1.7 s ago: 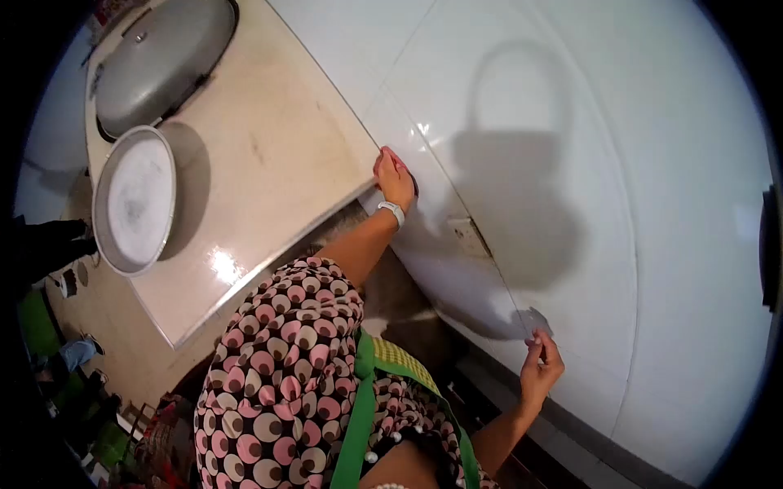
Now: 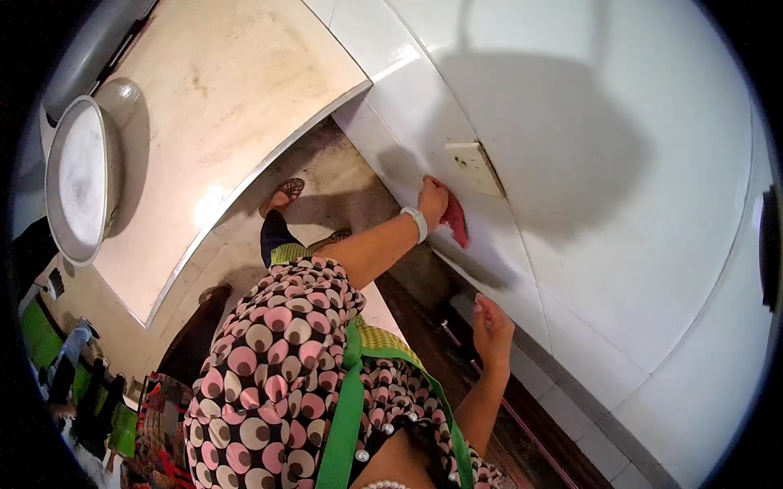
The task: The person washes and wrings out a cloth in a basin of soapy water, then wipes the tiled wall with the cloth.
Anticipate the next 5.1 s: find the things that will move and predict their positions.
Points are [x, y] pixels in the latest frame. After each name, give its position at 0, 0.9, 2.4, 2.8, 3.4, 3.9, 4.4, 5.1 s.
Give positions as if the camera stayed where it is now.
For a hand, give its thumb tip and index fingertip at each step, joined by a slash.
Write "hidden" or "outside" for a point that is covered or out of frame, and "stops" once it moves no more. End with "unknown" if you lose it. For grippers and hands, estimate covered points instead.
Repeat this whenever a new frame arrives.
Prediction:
red cloth: [453, 216] [427, 186] [452, 190] [375, 111] [427, 105] [425, 145] [445, 119] [380, 174]
left hand: [439, 178]/[441, 174] [427, 162]/[421, 154] [462, 204]/[455, 171] [405, 125]/[394, 93] [447, 144]/[474, 124] [432, 172]/[454, 158] [453, 158]/[487, 156] [372, 158]/[378, 139]
right hand: [481, 305]/[481, 295] [485, 299]/[484, 289] [483, 321]/[484, 312] [475, 322]/[476, 314] [477, 314]/[477, 305] [477, 312]/[477, 302] [471, 310]/[472, 301] [452, 239]/[450, 229]

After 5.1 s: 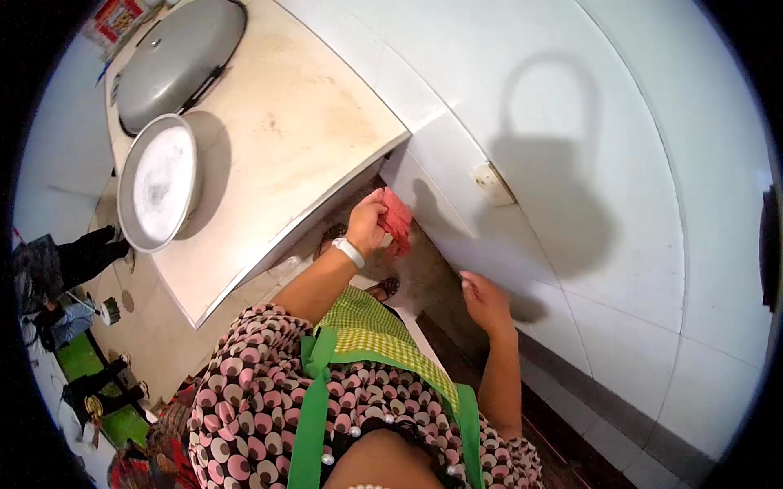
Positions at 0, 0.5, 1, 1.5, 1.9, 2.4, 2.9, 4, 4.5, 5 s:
red cloth: [395, 218] [385, 177] [274, 126] [250, 158] [238, 169] [251, 187] [254, 177] [259, 140] [271, 146] [290, 147]
left hand: [385, 202]/[392, 183] [366, 160]/[379, 148] [257, 137]/[245, 129] [308, 181]/[304, 177] [301, 190]/[301, 191] [306, 218]/[305, 218] [249, 196]/[257, 187] [249, 138]/[258, 132] [261, 151]/[278, 150] [252, 173]/[254, 170]
right hand: [469, 281]/[468, 271] [393, 206]/[394, 179] [304, 104]/[299, 107] [310, 151]/[305, 149] [290, 155]/[285, 157] [299, 194]/[271, 182] [290, 183]/[279, 178] [250, 142]/[252, 145] [261, 141]/[272, 142] [296, 111]/[305, 108]

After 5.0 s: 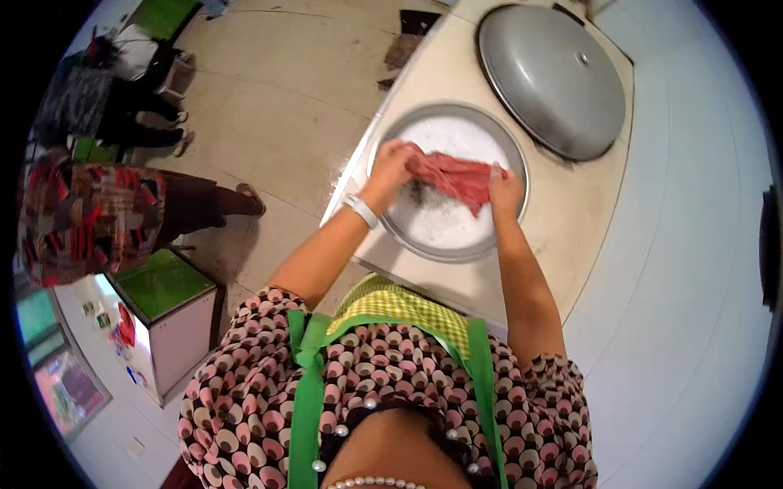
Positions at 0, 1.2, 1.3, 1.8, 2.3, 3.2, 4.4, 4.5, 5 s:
red cloth: [453, 176] [444, 176] [441, 166] [446, 162] [453, 182] [474, 167] [471, 181] [461, 175] [448, 161]
left hand: [412, 149]/[414, 147] [438, 156]/[455, 160] [436, 153]/[452, 157] [443, 161]/[447, 162] [453, 167]/[447, 178] [407, 201]/[408, 200] [449, 156]/[462, 169] [451, 151]/[464, 161] [455, 152]/[462, 161]
right hand: [491, 165]/[496, 170] [455, 169]/[448, 165] [449, 173]/[445, 163] [448, 149]/[447, 150] [459, 152]/[454, 160] [509, 159]/[509, 171] [488, 170]/[482, 173] [473, 166]/[479, 178] [442, 147]/[444, 152]

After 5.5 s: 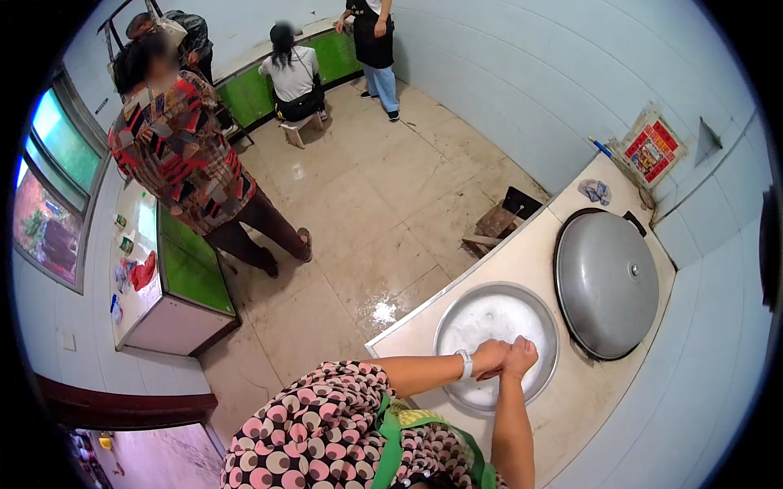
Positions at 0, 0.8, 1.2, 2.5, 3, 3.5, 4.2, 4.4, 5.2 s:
red cloth: [499, 366] [494, 345] [495, 368] hidden [520, 342] [512, 343] [500, 376] [511, 370] [510, 350]
left hand: [512, 346]/[506, 362] [480, 353]/[476, 356] [495, 344]/[495, 355] [511, 351]/[511, 361] [507, 319]/[501, 311] [475, 366]/[470, 377] [511, 355]/[511, 368] [526, 357]/[523, 361] [496, 372]/[492, 373]
right hand: [522, 336]/[518, 345] [498, 376]/[509, 363] [502, 379]/[500, 367] [521, 348]/[518, 355] [542, 358]/[540, 361] [493, 378]/[497, 370] [525, 364]/[519, 355] [521, 354]/[510, 345] [507, 340]/[515, 329]

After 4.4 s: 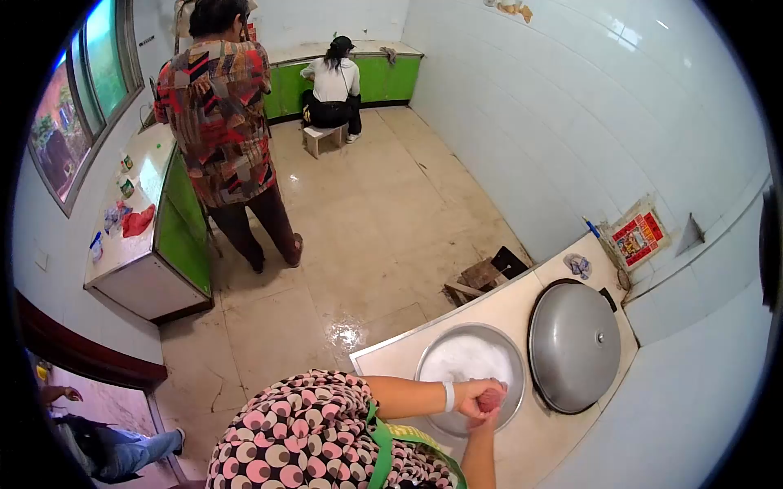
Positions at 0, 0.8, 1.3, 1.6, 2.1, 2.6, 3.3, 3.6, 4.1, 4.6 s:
red cloth: [488, 400] [489, 383] [495, 395] [496, 387] [491, 377] [472, 373] [480, 370] [490, 395] [489, 397] [482, 396]
left hand: [506, 389]/[502, 392] [475, 400]/[470, 401] [497, 401]/[492, 403] [496, 379]/[500, 390] [490, 396]/[480, 398] [466, 388]/[463, 373] [478, 384]/[470, 383] [500, 381]/[498, 399] [490, 409]/[479, 406] [474, 406]/[467, 410]
right hand: [497, 389]/[488, 380] [488, 374]/[496, 367] [512, 382]/[501, 378] [515, 375]/[509, 363] [498, 357]/[495, 353] [476, 356]/[473, 355] [496, 351]/[480, 355] [521, 367]/[503, 351] [502, 363]/[497, 365] [502, 367]/[492, 372]

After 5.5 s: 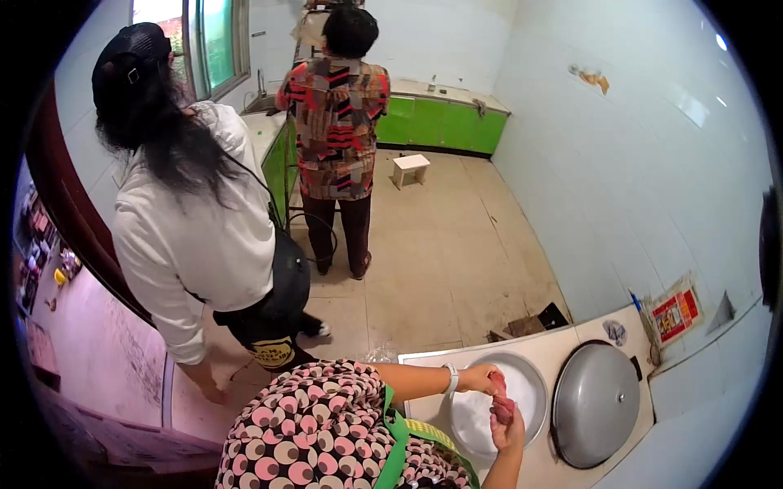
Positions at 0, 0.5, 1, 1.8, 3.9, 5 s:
red cloth: [500, 399] [484, 393] [501, 396] outside hidden hidden
left hand: [498, 389]/[505, 377] [507, 368]/[500, 375] [517, 368]/[520, 383] outside outside unknown
right hand: [518, 397]/[507, 395] [496, 394]/[502, 387] [540, 391]/[535, 387] outside unknown

